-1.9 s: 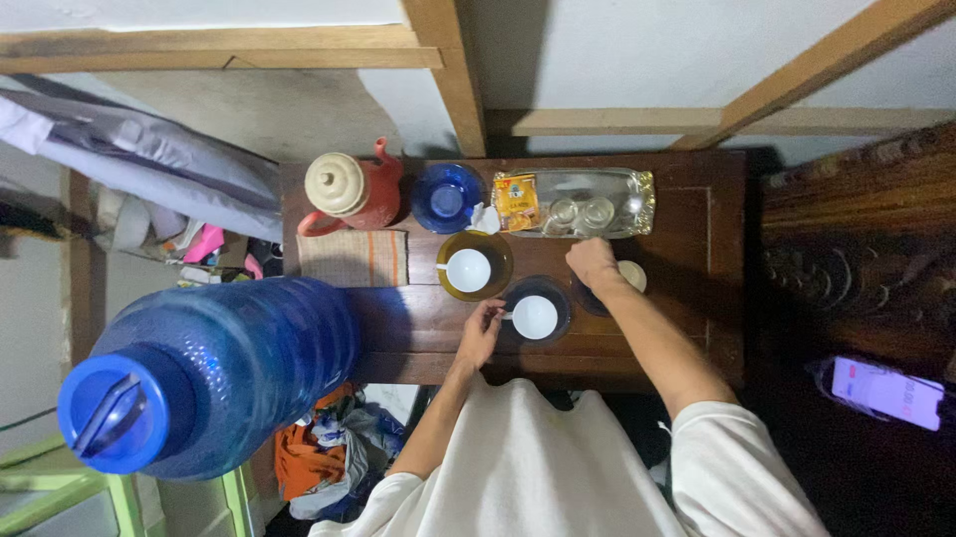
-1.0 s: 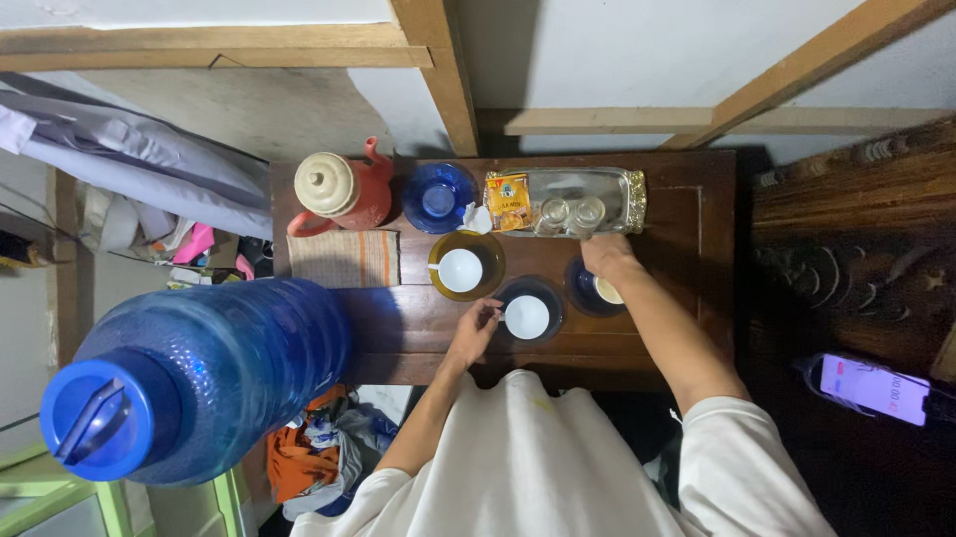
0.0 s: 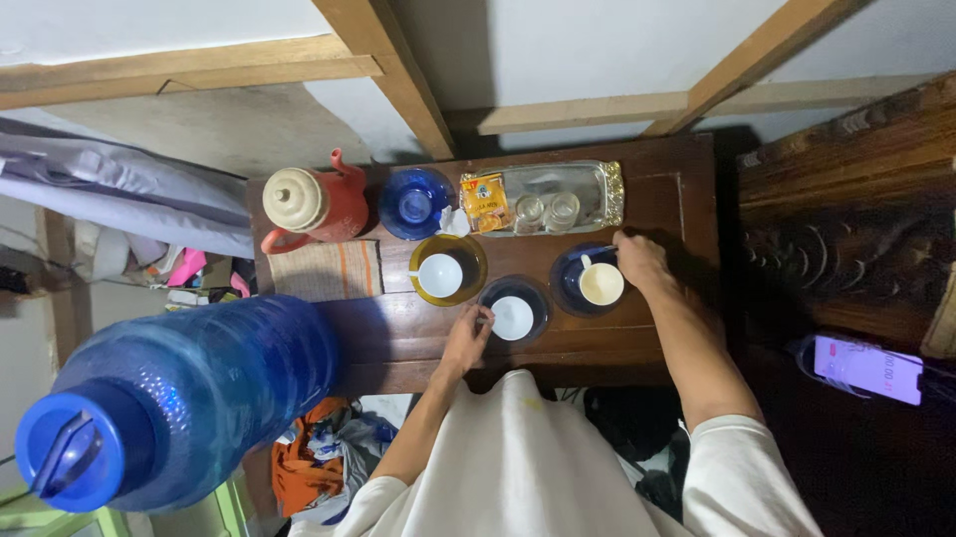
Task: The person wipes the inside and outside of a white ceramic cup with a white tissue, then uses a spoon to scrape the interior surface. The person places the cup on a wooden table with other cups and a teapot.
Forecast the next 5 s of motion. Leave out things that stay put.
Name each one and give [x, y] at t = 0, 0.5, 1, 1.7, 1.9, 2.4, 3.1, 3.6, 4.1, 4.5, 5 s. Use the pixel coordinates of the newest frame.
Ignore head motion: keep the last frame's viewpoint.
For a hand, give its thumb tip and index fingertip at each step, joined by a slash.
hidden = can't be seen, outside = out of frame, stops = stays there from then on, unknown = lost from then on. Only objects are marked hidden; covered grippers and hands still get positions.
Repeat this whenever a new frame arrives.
white ceramic cup: [511, 318] [511, 318] [498, 310] [497, 324] [485, 338] [459, 373] [460, 367] [455, 363] [447, 364] [443, 357] [441, 355]
metal spoon: hidden [646, 247] [570, 341] [563, 403] [536, 407] [447, 411] [447, 402] [434, 402] [433, 407] [418, 400] [438, 390]
left hand: [491, 321]/[490, 315] [486, 319]/[481, 304] [478, 323]/[476, 302] [467, 326]/[467, 324] [451, 346]/[449, 343] [414, 376]/[414, 372] [413, 370]/[415, 366] [409, 363]/[407, 363] [398, 360]/[395, 353] [396, 350]/[388, 340] [395, 353]/[385, 343]
right hand: [620, 252]/[619, 243] [643, 248]/[643, 250] [566, 341]/[556, 336] [553, 400]/[547, 385] [525, 408]/[521, 395] [445, 421]/[446, 408] [450, 413]/[447, 404] [439, 418]/[437, 405] [437, 415]/[434, 406] [424, 411]/[421, 399] [439, 407]/[442, 392]

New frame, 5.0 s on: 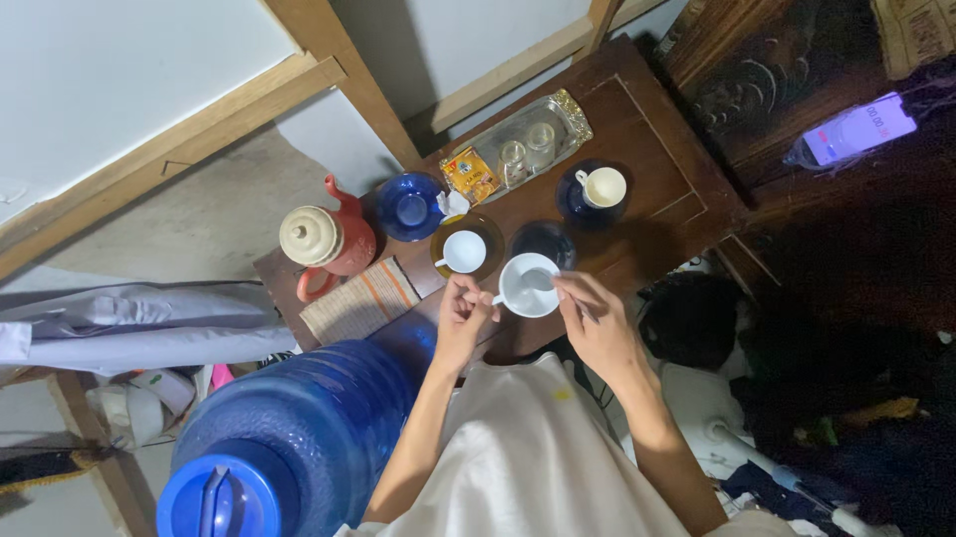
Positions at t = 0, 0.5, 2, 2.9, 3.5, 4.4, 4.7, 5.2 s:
white ceramic cup: [529, 285] [527, 294] [551, 304] [543, 303] [550, 312] [605, 305] [633, 294] [598, 322]
metal spoon: [553, 280] [559, 293] [583, 305] [573, 313] [580, 310] [640, 298] [681, 285] [635, 311]
left hand: [489, 298]/[476, 294] [491, 308]/[480, 304] [517, 306]/[523, 324] [516, 315]/[519, 326] [522, 320]/[525, 327] [583, 311]/[580, 316] [610, 301]/[604, 311] [579, 342]/[581, 351]
right hand: [562, 293]/[557, 281] [559, 286]/[548, 284] [584, 304]/[574, 290] [582, 315]/[583, 305] [594, 320]/[590, 312] [650, 299]/[649, 297] [691, 284]/[689, 280] [650, 307]/[641, 305]

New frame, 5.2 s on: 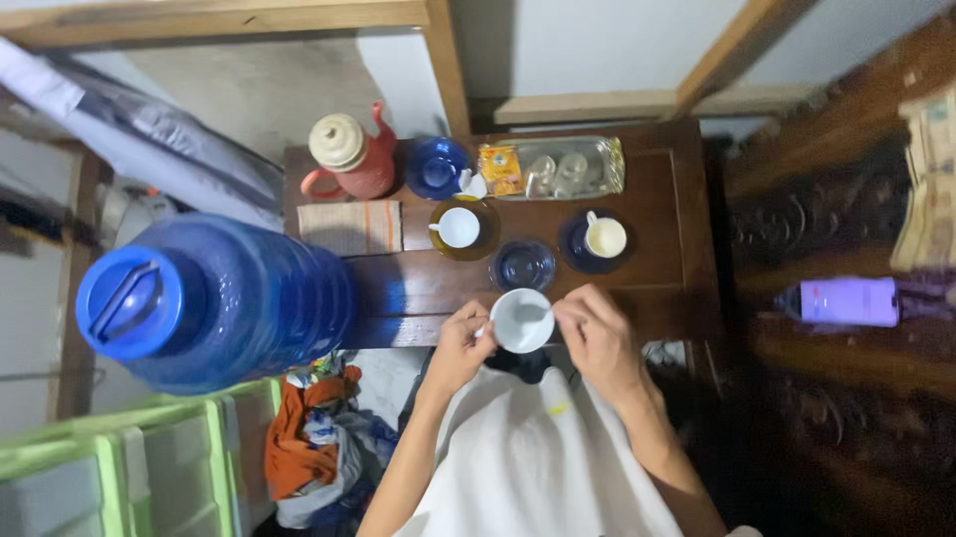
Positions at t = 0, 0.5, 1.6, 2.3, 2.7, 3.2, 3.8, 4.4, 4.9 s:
white ceramic cup: [521, 319] [428, 326] [393, 282] [436, 323] [455, 303] [428, 274] [386, 271] [424, 272] [467, 297]
metal spoon: [545, 312] [414, 315] [378, 286] [425, 324] [441, 293] [412, 265] [367, 253] [414, 257] [474, 282]
left hand: [495, 327]/[494, 337] [404, 342]/[408, 354] [368, 291]/[371, 305] [412, 327]/[422, 344] [433, 309]/[437, 321] [405, 275]/[405, 289] [360, 269]/[362, 284] [399, 266]/[394, 285] [448, 280]/[436, 295]
right hand: [559, 314]/[553, 310] [436, 322]/[428, 318] [392, 285]/[385, 286] [435, 315]/[431, 316] [456, 291]/[446, 287] [422, 262]/[417, 262] [374, 240]/[366, 238] [420, 247]/[418, 252] [478, 276]/[481, 285]

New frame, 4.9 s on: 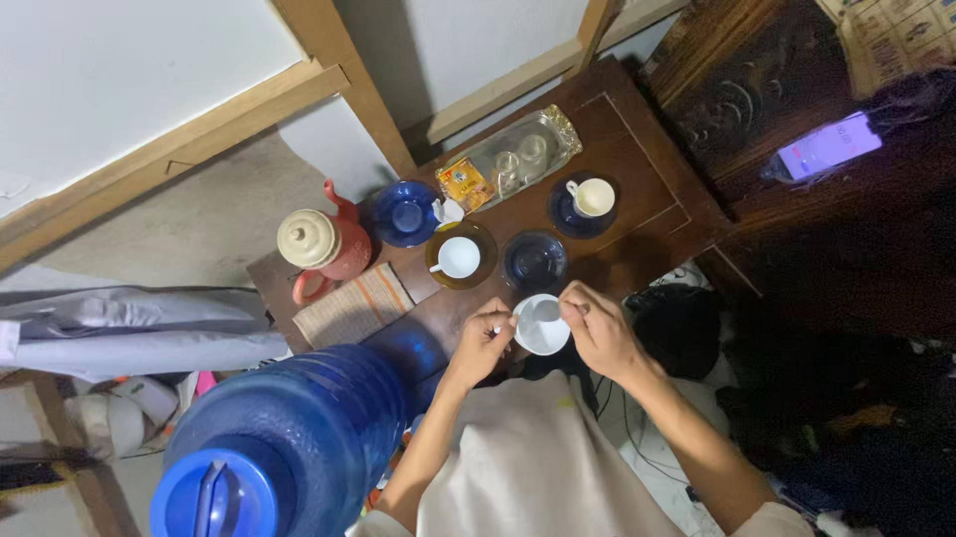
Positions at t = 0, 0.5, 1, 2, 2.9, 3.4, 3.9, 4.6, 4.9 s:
white ceramic cup: [541, 324] [549, 316] [539, 319] [520, 313] [511, 311] [512, 315] [503, 317] [509, 310] [527, 308]
metal spoon: [562, 310] [568, 305] [561, 307] [532, 308] [526, 306] [519, 304] [518, 313] [521, 308] [538, 308]
left hand: [516, 318]/[510, 336] [526, 312]/[521, 331] [516, 315]/[511, 336] [496, 314]/[498, 332] [488, 311]/[487, 332] [491, 314]/[486, 336] [480, 318]/[479, 339] [488, 310]/[484, 330] [505, 306]/[501, 325]
right hand: [565, 303]/[568, 310] [577, 292]/[573, 301] [564, 293]/[564, 302] [532, 305]/[533, 310] [526, 307]/[526, 308] [521, 306]/[522, 307] [514, 306]/[519, 312] [526, 312]/[524, 315] [545, 305]/[542, 310]

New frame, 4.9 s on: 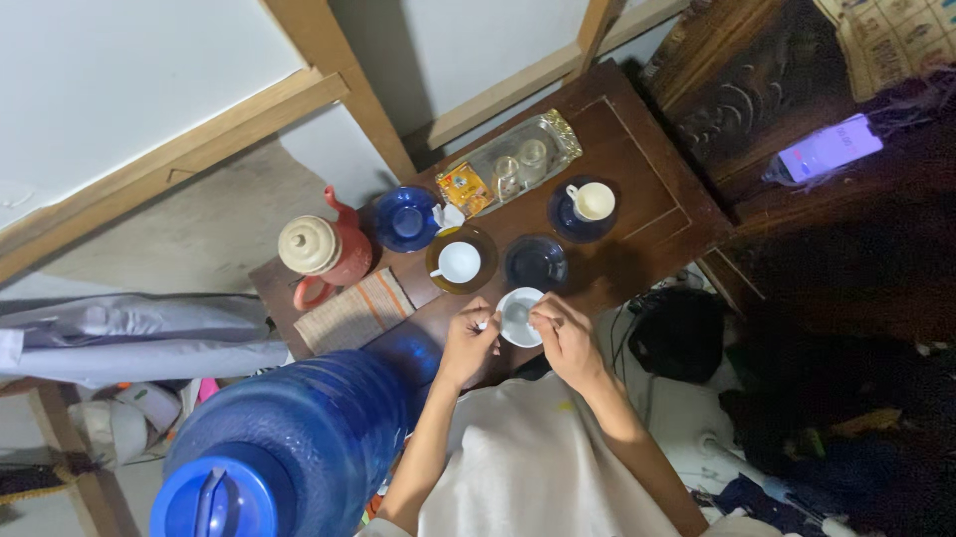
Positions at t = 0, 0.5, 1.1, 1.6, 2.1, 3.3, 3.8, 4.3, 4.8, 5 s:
white ceramic cup: [523, 316] [543, 314] [540, 316] [525, 314] [521, 307] [516, 312] [517, 313] [519, 319] [525, 318] [529, 318]
metal spoon: [532, 318] [566, 317] [565, 316] [541, 308] [545, 310] [533, 305] [530, 306] [526, 316] [536, 320] [543, 315]
left hand: [501, 315]/[498, 334] [522, 312]/[518, 330] [519, 316]/[517, 333] [501, 317]/[504, 336] [495, 308]/[498, 332] [492, 315]/[491, 335] [492, 315]/[491, 337] [495, 318]/[493, 340] [501, 316]/[498, 339] [506, 318]/[501, 341]
right hand: [539, 315]/[536, 319] [570, 310]/[566, 316] [573, 312]/[569, 314] [553, 317]/[549, 326] [552, 314]/[546, 327] [537, 310]/[541, 322] [535, 308]/[538, 315] [534, 315]/[534, 324] [535, 318]/[542, 324] [544, 311]/[551, 318]

